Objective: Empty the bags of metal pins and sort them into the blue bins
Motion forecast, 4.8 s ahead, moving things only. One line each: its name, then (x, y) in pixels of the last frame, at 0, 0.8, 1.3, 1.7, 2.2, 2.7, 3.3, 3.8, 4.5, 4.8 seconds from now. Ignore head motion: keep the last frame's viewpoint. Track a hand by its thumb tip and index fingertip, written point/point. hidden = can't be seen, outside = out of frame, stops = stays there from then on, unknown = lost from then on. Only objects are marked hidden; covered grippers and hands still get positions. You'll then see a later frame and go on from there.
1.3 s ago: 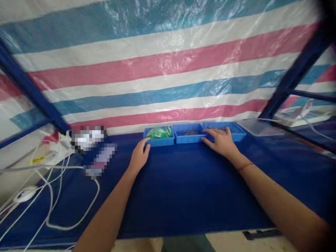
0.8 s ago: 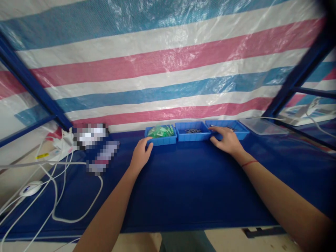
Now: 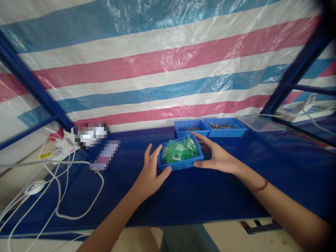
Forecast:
blue plastic bin: (180, 153) (190, 146) (207, 138) (182, 120) (153, 132) (160, 130) stops
blue plastic bin: (191, 128) (191, 128) (191, 128) (191, 128) (191, 128) (191, 128) (191, 128) (196, 120) (196, 140) (187, 140)
pile of green bags: (180, 150) (177, 159) (195, 159) (191, 163) (186, 164) (199, 164) stops
loose metal pins: (192, 129) (192, 129) (192, 129) (192, 129) (192, 129) (192, 129) (192, 129) (198, 120) (190, 148) (187, 149)
left hand: (170, 168)/(162, 148) (183, 163)/(179, 147) (197, 174)/(192, 155) (174, 141)/(172, 128) (153, 139)/(159, 133) (161, 137)/(168, 129) (187, 164)/(185, 143) (192, 172)/(183, 147) (194, 167)/(186, 143) (192, 168)/(188, 150)
right hand: (194, 164)/(191, 133) (187, 151)/(176, 134) (206, 151)/(193, 132) (192, 142)/(204, 97) (191, 167)/(185, 146) (202, 184)/(192, 154) (202, 144)/(198, 132) (209, 127)/(206, 125) (209, 144)/(200, 148) (192, 152)/(190, 151)

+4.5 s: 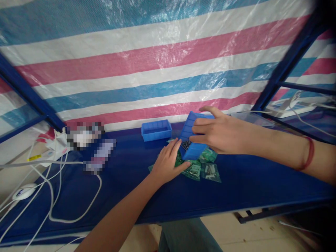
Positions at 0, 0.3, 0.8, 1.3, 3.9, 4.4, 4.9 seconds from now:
blue plastic bin: (193, 137) (184, 137) (176, 128) (191, 134) (188, 128) stops
loose metal pins: (186, 145) (183, 147) (179, 150) (175, 152) stops
left hand: (190, 164)/(182, 140) (189, 164)/(184, 148) (186, 165)/(186, 158) (187, 163)/(188, 155) unknown
right hand: (204, 141)/(196, 145) (188, 149)/(186, 148) (180, 153)/(184, 153) (187, 147)/(193, 146) unknown

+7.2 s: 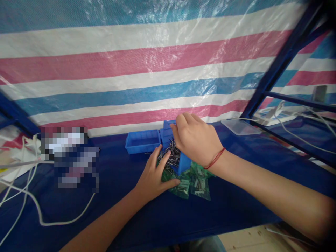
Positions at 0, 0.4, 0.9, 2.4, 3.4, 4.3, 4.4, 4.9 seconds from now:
blue plastic bin: (177, 147) (176, 146) (193, 139) (209, 131) (212, 132) (210, 132) (211, 132) (208, 133)
heap of loose metal pins: (174, 154) (171, 160) (179, 165) stops
left hand: (178, 183)/(169, 152) (175, 175)/(172, 156) (181, 168)/(182, 156) (148, 146)/(147, 143) (145, 150)/(144, 148) (165, 170)/(164, 150) stops
right hand: (175, 125)/(178, 127) (175, 127)/(174, 129) (188, 121)/(187, 124) (216, 127)/(223, 120) (186, 144)/(181, 143) (198, 134)/(199, 142) (198, 135)/(199, 143) (197, 137)/(196, 141)

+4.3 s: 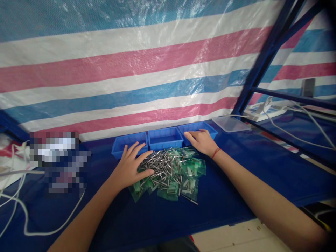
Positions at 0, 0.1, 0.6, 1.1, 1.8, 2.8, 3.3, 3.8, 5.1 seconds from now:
small green bag of pins: hidden hidden hidden hidden hidden hidden (188, 150) (150, 145) (149, 152)
pile of green bags: (177, 178) (177, 178) (177, 178) (169, 184) (170, 181) (175, 173) (171, 172) (159, 177) (159, 177)
heap of loose metal pins: (163, 166) (163, 166) (163, 166) (160, 167) (159, 161) (160, 158) (155, 160) (150, 165) (150, 165)
left hand: (152, 171)/(152, 152) (152, 172)/(152, 152) (153, 173)/(152, 152) (147, 177)/(149, 160) (157, 178)/(159, 163) (176, 197)/(177, 182) (177, 200)/(177, 180) (143, 157)/(145, 155) (142, 157)/(142, 153)
right hand: (185, 134)/(188, 141) (185, 135)/(188, 142) (184, 137)/(185, 141) (181, 186)/(168, 154) (170, 170)/(164, 156) (192, 156)/(189, 153) (198, 152)/(193, 151) (156, 143)/(158, 144) (157, 149)/(158, 147)

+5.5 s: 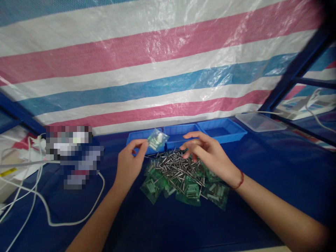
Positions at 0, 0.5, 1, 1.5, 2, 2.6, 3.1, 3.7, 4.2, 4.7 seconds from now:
small green bag of pins: (157, 140) (142, 145) (142, 145) (142, 145) (142, 145) (142, 145) (142, 145) hidden hidden hidden
small green bag of pins: (152, 189) (152, 189) (150, 177) (149, 157) (165, 160) (170, 155) (170, 154) (150, 143) stops
small green bag of pins: hidden hidden hidden hidden hidden hidden hidden (152, 170) (152, 170) (154, 157)
left hand: (148, 144)/(148, 143) (149, 159)/(147, 162) (154, 180)/(149, 175) (149, 157)/(147, 158) (166, 166)/(165, 162) (161, 157)/(160, 161) (159, 157)/(159, 154) (141, 142)/(140, 138) (151, 177)/(151, 171) (147, 155)/(147, 157)
right hand: (188, 146)/(184, 139) (180, 169)/(181, 170) (165, 185)/(160, 179) (162, 191)/(160, 185) (178, 157)/(177, 162) (182, 151)/(179, 153) (181, 154)/(181, 143) (173, 173)/(166, 165) (162, 199)/(159, 195) (170, 173)/(167, 165)

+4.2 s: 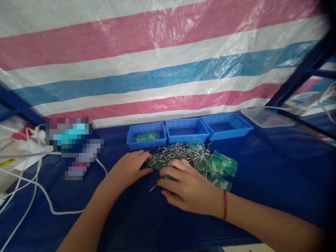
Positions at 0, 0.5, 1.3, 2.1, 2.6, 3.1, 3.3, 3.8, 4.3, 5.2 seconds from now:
small green bag of pins: (153, 163) (155, 150) (170, 149) (162, 144) (146, 136) stops
small green bag of pins: (224, 165) (224, 165) (224, 165) (224, 165) (224, 165) (225, 167) (222, 165) (224, 149) (189, 161) (182, 153)
left hand: (152, 170)/(152, 165) (148, 148)/(148, 150) (159, 150)/(162, 150) (151, 145)/(149, 138) (134, 135)/(134, 132) (158, 150)/(162, 148) (159, 153)/(164, 152) (162, 155)/(167, 154) (179, 166)/(180, 162) (167, 153)/(169, 153)
right hand: (163, 193)/(160, 189) (171, 166)/(169, 158) (184, 145)/(179, 150) (184, 148)/(182, 143) (211, 136)/(210, 140) (214, 162)/(223, 159) (214, 163)/(215, 155) (226, 152)/(220, 151) (189, 157)/(181, 156) (194, 146)/(190, 148)

